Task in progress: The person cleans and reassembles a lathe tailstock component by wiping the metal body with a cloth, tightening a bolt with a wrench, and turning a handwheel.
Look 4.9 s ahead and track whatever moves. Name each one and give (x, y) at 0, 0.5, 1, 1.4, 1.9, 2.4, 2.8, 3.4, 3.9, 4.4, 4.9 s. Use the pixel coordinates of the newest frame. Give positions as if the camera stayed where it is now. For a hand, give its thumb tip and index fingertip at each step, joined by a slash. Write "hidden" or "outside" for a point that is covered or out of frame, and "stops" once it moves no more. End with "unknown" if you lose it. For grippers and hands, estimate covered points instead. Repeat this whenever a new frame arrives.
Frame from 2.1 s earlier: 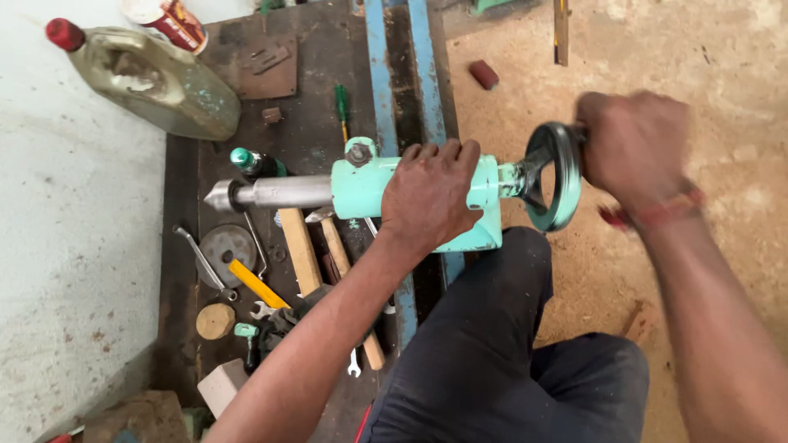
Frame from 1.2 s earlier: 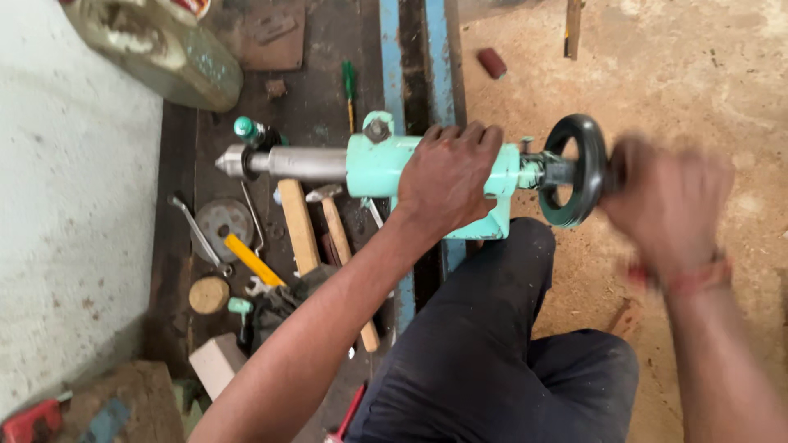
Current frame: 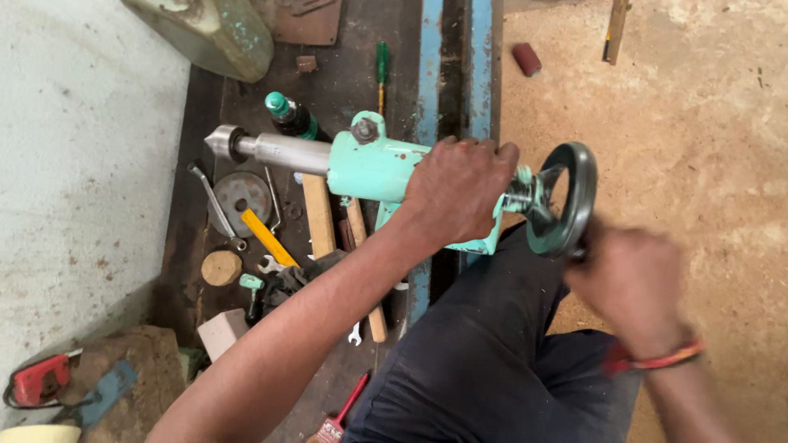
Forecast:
left hand: (474, 203)/(488, 173) (473, 204)/(489, 176) (473, 209)/(499, 156) (467, 209)/(497, 141) (474, 202)/(501, 144) (475, 205)/(504, 139) (477, 204)/(506, 146) (482, 196)/(498, 160) (480, 199)/(497, 158) (482, 202)/(497, 172) (484, 198)/(496, 173)
right hand: (565, 232)/(584, 228) (560, 218)/(573, 215) (566, 187)/(581, 183) (572, 176)/(580, 175) (591, 212)/(605, 217) (552, 229)/(582, 223) (566, 207)/(579, 208) (595, 204)/(613, 211) (573, 234)/(586, 237) (576, 178)/(583, 187) (601, 178)/(610, 189)

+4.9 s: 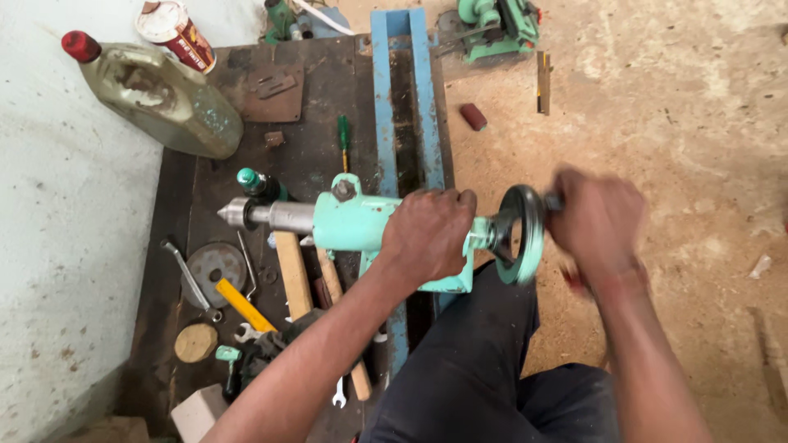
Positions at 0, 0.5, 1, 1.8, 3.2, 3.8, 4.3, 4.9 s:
mint green lathe tailstock with handwheel: (392, 228) (389, 222) (392, 221) (395, 225) (396, 219) (383, 221) (404, 208) (401, 197)
pointed steel live center: (239, 213) (239, 213) (239, 213) (239, 213) (239, 213) (239, 213) (284, 193) (350, 287)
left hand: (448, 241)/(456, 216) (444, 237)/(453, 213) (449, 241)/(455, 212) (451, 239)/(459, 215) (454, 234)/(463, 210) (416, 236)/(413, 154) (250, 152)/(289, 156) (374, 281)/(360, 264)
right hand: (552, 211)/(562, 220) (550, 245)/(556, 244) (536, 246)/(551, 246) (539, 228)/(550, 226) (571, 251)/(570, 245) (513, 245)/(541, 219) (516, 205)/(506, 204) (449, 94)/(476, 80)

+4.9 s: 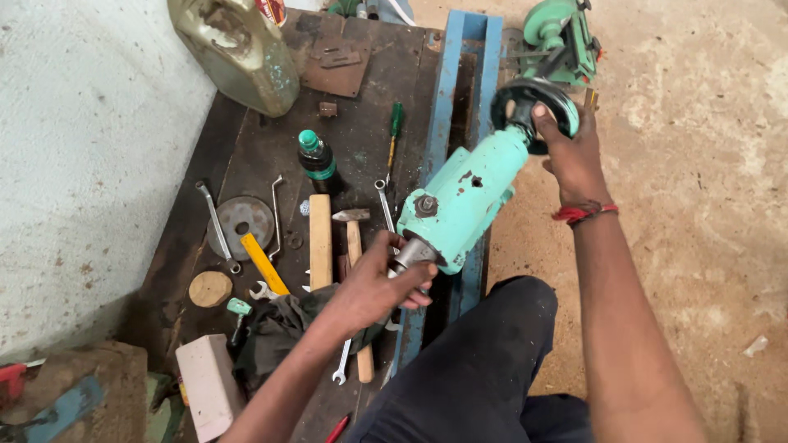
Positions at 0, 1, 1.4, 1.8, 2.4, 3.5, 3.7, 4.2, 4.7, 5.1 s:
mint green lathe tailstock with handwheel: (470, 194) (455, 159) (451, 143) (462, 109) (475, 89) (498, 107) (489, 104) (490, 116) stops
pointed steel live center: (396, 267) (444, 258) (465, 254) (478, 209) (471, 167) (468, 309) (488, 273) (466, 262) (470, 294) (461, 297)
dark grey cloth rag: (286, 329) (286, 329) (286, 329) (286, 329) (286, 329) (286, 329) (286, 329) (286, 329) (281, 351) (298, 338)
left hand: (431, 266)/(411, 248) (442, 215)/(415, 183) (434, 187)/(421, 164) (454, 151)/(438, 128) (398, 100)/(402, 109) (515, 134)/(474, 110) (504, 135)/(465, 111) (424, 230)/(433, 228) (347, 352)/(353, 313) (294, 364)/(307, 305)
right hand: (542, 110)/(560, 106) (444, 210)/(491, 165) (455, 191)/(491, 147) (459, 148)/(483, 108) (511, 137)/(506, 138) (461, 272)/(454, 276) (491, 241)/(471, 250) (482, 230)/(453, 234) (483, 272)/(455, 273) (468, 290)/(444, 277)

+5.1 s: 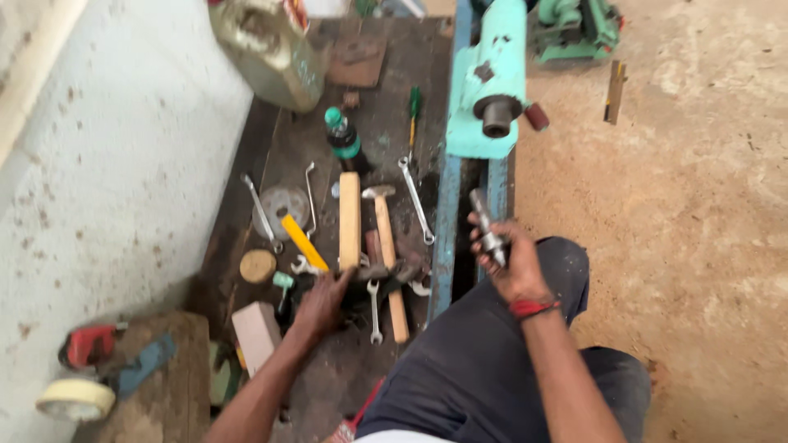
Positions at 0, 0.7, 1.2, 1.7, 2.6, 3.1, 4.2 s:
pointed steel live center: (490, 236) (475, 233) (462, 230) (491, 231) (470, 244) (489, 233) (532, 242)
dark grey cloth rag: (345, 289) (456, 199) (459, 191) (386, 192) (432, 214) (431, 91) (499, 162)
left hand: (343, 318)/(351, 265) (451, 206)/(429, 185) (434, 155)/(444, 167) (368, 170)/(395, 170) (438, 193)/(446, 194) (477, 109)/(467, 97) (523, 116)/(506, 112)
right hand: (495, 226)/(472, 220) (457, 250)/(473, 199) (461, 242)/(496, 184) (503, 230)/(493, 216) (453, 240)/(467, 227) (495, 229)/(494, 216) (540, 235)/(539, 222)

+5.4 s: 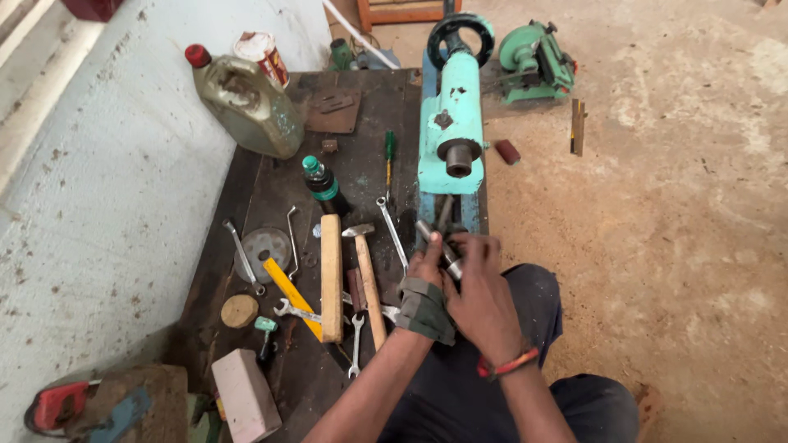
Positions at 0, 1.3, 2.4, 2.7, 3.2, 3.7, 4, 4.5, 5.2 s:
pointed steel live center: (447, 257) (463, 248) (451, 185) (453, 188) (456, 187) (456, 187) (454, 187) (453, 188) (459, 182)
dark grey cloth rag: (427, 302) (363, 269) (394, 297) (395, 295) (392, 292) (392, 290) (395, 295) stops
left hand: (436, 235)/(450, 246) (373, 219)/(398, 220) (379, 256)/(396, 264) (378, 257)/(395, 265) (367, 259)/(364, 252) (368, 259)/(370, 259) stops
right hand: (445, 274)/(464, 241) (468, 248)/(463, 253) (449, 194)/(478, 189) (474, 205)/(452, 201) (477, 203)/(459, 206) (490, 214)/(442, 217) (443, 186)/(461, 193) (445, 187)/(457, 195) (486, 205)/(443, 212)

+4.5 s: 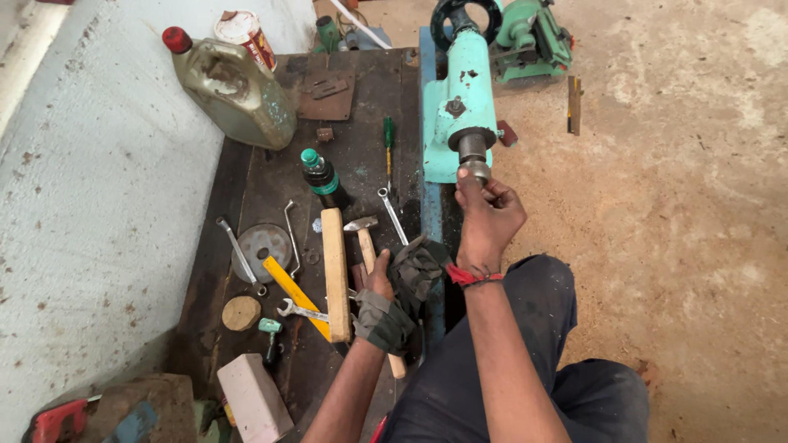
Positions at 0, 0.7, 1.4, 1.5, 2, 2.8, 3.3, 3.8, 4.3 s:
mint green lathe tailstock with handwheel: (467, 90) (467, 90) (467, 90) (467, 90) (467, 90) (467, 90) (467, 90) (468, 90) (487, 99)
dark grey cloth rag: (406, 287) (410, 282) (408, 263) (419, 255) (391, 248) (410, 249) (571, 188) (474, 57) (500, 81)
left hand: (381, 252)/(380, 251) (375, 251)/(376, 246) (374, 236)/(397, 228) (383, 226)/(417, 216) (373, 236)/(379, 214) (450, 222)/(454, 211) (461, 153)/(465, 138) (445, 52)/(434, 32) (471, 60)/(464, 51)
right hand: (467, 172)/(478, 180) (509, 189)/(461, 197) (471, 205)/(437, 215) (463, 201)/(423, 204) (392, 226)/(377, 228) (427, 231)/(444, 189) (615, 148)/(605, 136) (451, 54)/(441, 41) (486, 51)/(507, 26)

